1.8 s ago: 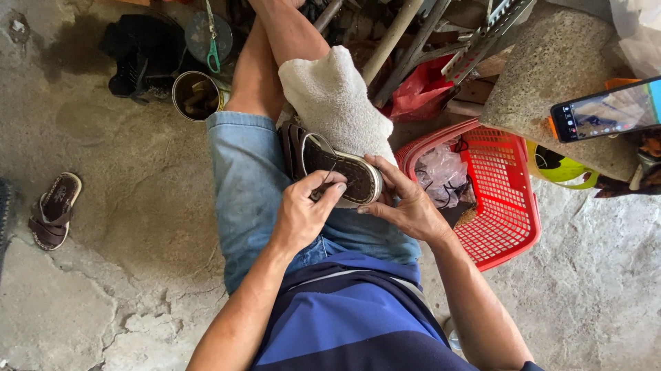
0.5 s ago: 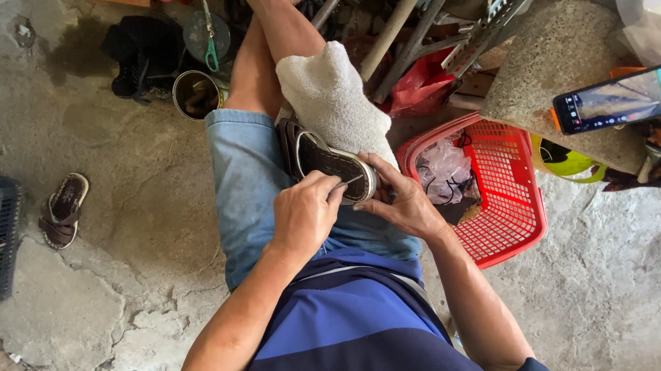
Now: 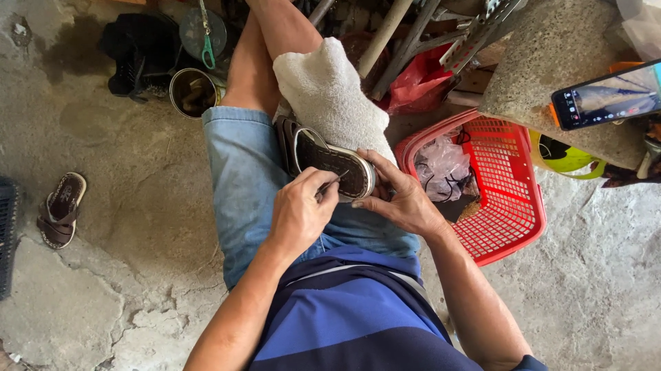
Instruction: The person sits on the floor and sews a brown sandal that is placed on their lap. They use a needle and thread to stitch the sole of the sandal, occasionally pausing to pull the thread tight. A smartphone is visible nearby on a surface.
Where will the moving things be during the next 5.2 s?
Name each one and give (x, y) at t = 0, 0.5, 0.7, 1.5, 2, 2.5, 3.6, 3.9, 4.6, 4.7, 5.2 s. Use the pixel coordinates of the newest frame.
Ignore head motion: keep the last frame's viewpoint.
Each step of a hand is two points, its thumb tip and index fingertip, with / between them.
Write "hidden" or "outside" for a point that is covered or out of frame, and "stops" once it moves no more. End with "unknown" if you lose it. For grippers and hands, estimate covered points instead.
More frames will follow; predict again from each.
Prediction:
sewing awl needle: (333, 182) (331, 192) (330, 187) (335, 184) (327, 180) (357, 181) (365, 180) (366, 179) (359, 165) stops
left hand: (338, 186)/(339, 183) (331, 190)/(338, 183) (332, 182)/(335, 179) (344, 177)/(348, 173) (333, 178)/(340, 173) (356, 180)/(371, 173) (363, 180)/(371, 175) (366, 183)/(367, 184) (370, 182)/(366, 182) (370, 182)/(366, 182) (368, 172)/(370, 173)
right hand: (352, 207)/(357, 149) (350, 206)/(355, 147) (350, 206)/(355, 147) (350, 206)/(356, 148) (355, 203)/(364, 143) (381, 209)/(393, 151) (380, 209)/(389, 149) (377, 209)/(385, 147) (407, 187)/(405, 186) (416, 182)/(414, 183) (404, 200)/(393, 169)

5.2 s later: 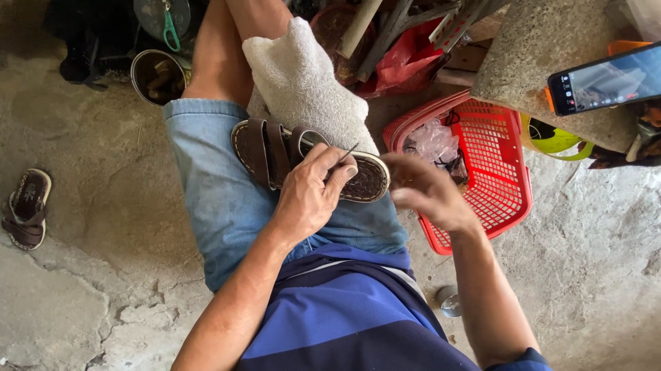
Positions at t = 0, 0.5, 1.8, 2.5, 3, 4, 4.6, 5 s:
brown sandal: (306, 158) (297, 159) (301, 159) (275, 184) (269, 211) (251, 234) (259, 229) (253, 233)
sewing awl needle: (340, 161) (356, 162) (346, 183) hidden hidden hidden hidden hidden
left hand: (353, 168)/(355, 168) (355, 167)/(355, 167) (329, 206)/(348, 183) (300, 224)/(327, 194) (315, 227)/(325, 203) (281, 242)/(289, 232) (293, 235)/(282, 241) (293, 238)/(278, 240)
right hand: (393, 196)/(380, 161) (376, 193)/(377, 189) (372, 185)/(367, 195) (329, 217)/(357, 224) (346, 217)/(362, 217) (421, 194)/(420, 173) (341, 239)/(335, 239) (315, 241)/(306, 217)

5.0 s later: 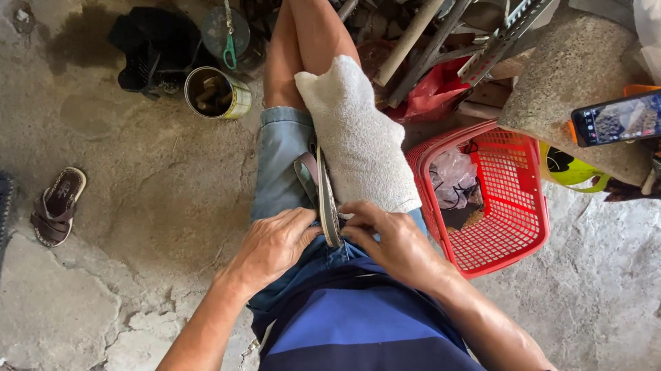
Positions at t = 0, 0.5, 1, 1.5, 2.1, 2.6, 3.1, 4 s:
brown sandal: (322, 192) (308, 196) (308, 196) (354, 164) (361, 159) stops
sewing awl needle: hidden (231, 252) hidden hidden (344, 186) (348, 198) (369, 206) hidden
left hand: (325, 227)/(310, 229) (259, 244)/(231, 260) (305, 216)/(304, 238) (348, 187)/(345, 218) (357, 189)/(362, 182) (373, 196)/(375, 195) (367, 204)/(367, 209) (376, 180)/(373, 179)
right hand: (348, 230)/(341, 207) (344, 226)/(335, 220) (378, 258)/(368, 249) (390, 204)/(394, 197) (391, 204)/(392, 197) (392, 205)/(392, 196) (391, 206)/(392, 195) (420, 189)/(416, 186)

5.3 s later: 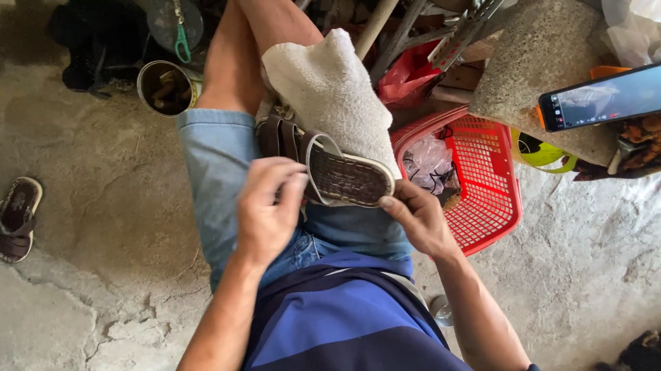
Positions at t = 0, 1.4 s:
sewing awl needle: (280, 192) (119, 57)
left hand: (303, 174)/(305, 170) (162, 17)/outside
right hand: (383, 202)/(380, 201) (399, 181)/(386, 172)

